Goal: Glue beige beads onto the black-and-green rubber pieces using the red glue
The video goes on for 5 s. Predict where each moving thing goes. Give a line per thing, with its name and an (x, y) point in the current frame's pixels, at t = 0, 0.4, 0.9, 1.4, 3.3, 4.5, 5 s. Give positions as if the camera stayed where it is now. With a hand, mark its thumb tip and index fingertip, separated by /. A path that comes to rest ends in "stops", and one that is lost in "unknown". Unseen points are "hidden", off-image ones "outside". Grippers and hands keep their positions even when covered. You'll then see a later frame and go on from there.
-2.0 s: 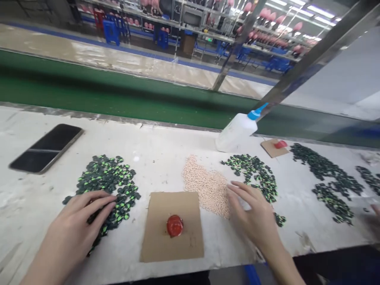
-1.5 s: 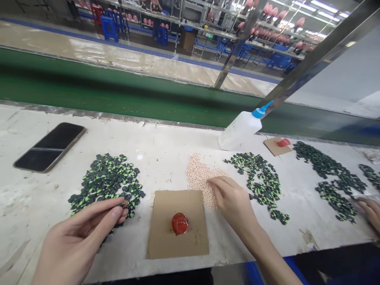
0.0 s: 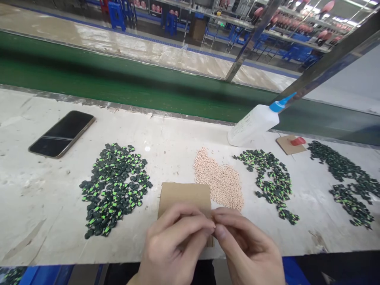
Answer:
beige bead: (214, 229) (206, 245) (198, 224) (197, 225) hidden hidden hidden
left hand: (200, 224)/(216, 232) (193, 239)/(204, 246) (165, 232)/(173, 228) (163, 233)/(170, 228) (125, 169)/(129, 169) (166, 192)/(162, 206) (197, 231)/(216, 237)
right hand: (213, 225)/(216, 224) (206, 242)/(203, 247) (205, 228)/(195, 227) (205, 228)/(197, 228) unknown

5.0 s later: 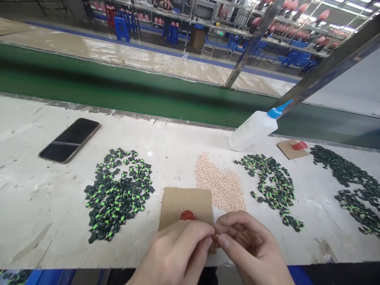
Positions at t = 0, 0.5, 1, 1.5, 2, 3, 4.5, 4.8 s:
black-and-green rubber piece: hidden hidden hidden (163, 228) (168, 229) (206, 253) hidden hidden
beige bead: (217, 236) (211, 240) (206, 246) (197, 229) (197, 229) (214, 253) hidden hidden
left hand: (199, 236)/(217, 241) (193, 239)/(213, 244) (192, 241)/(206, 249) (163, 230)/(171, 223) (165, 233)/(169, 229) (210, 255)/(205, 249) (142, 193)/(146, 189) (140, 189)/(144, 193)
right hand: (217, 232)/(218, 229) (209, 242)/(209, 244) (207, 243)/(207, 251) (203, 231)/(195, 232) (205, 232)/(196, 232) (214, 249)/(211, 256) (237, 191)/(232, 186) (230, 188)/(220, 190)

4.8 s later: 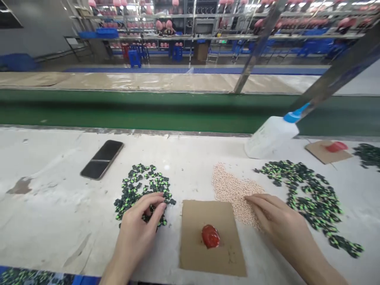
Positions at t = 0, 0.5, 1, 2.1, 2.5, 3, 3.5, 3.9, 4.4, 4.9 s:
black-and-green rubber piece: hidden (196, 223) hidden hidden (191, 244) (212, 256) (224, 263) (223, 267) (226, 262) hidden
beige bead: hidden (262, 241) hidden (225, 271) (222, 246) (234, 255) (229, 262) (227, 267) (228, 261) hidden
left hand: (161, 202)/(164, 206) (196, 230)/(191, 232) (221, 258)/(236, 266) (209, 271)/(220, 280) (192, 248)/(197, 245) (208, 255)/(212, 252) (219, 262)/(223, 260) (224, 269)/(225, 268) unknown
right hand: (252, 200)/(242, 202) (263, 236)/(259, 235) (234, 269)/(245, 256) (224, 264)/(225, 275) (231, 247)/(221, 247) (233, 251)/(233, 261) (229, 258)/(231, 268) (226, 263)/(226, 274) (223, 272)/(227, 253) (248, 255)/(250, 258)

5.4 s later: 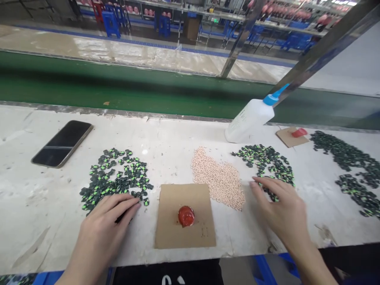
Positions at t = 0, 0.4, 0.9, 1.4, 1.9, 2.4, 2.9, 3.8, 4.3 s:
black-and-green rubber piece: hidden hidden hidden hidden hidden (159, 226) (176, 231) (192, 247) hidden
beige bead: hidden hidden (222, 218) (211, 230) (199, 242) (197, 224) (204, 231) (195, 247) hidden
left hand: (137, 203)/(139, 203) (134, 203)/(133, 202) (167, 223)/(177, 223) (188, 235)/(207, 238) (183, 242)/(200, 244) (162, 225)/(164, 225) (174, 233)/(174, 224) (197, 246)/(191, 248) (162, 224)/(171, 213)
right hand: (252, 182)/(249, 182) (221, 178)/(212, 181) (224, 220)/(227, 217) (206, 240)/(206, 234) (200, 242)/(197, 246) (205, 228)/(195, 226) (203, 229)/(203, 238) (196, 246)/(192, 258) unknown

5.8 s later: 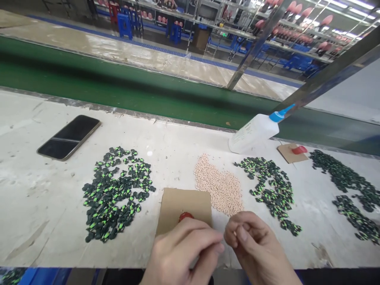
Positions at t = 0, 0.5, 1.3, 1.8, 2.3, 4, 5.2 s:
beige bead: hidden (224, 256) (204, 240) (197, 233) (196, 232) hidden hidden
left hand: (207, 240)/(224, 242) (213, 253)/(229, 259) (199, 251)/(197, 272) (168, 231)/(170, 230) (159, 231)/(164, 227) (140, 183)/(145, 174) (147, 175)/(150, 175)
right hand: (236, 227)/(232, 223) (223, 253)/(221, 237) unknown

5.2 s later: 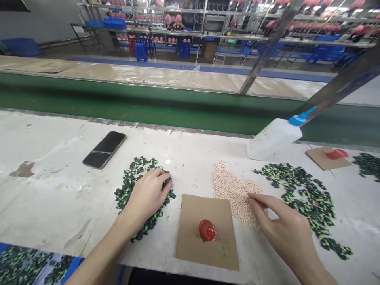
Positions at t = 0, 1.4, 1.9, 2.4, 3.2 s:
left hand: (167, 181)/(170, 182) (212, 229)/(228, 234) (219, 242)/(233, 247) (201, 247)/(208, 243) (192, 245)/(198, 235)

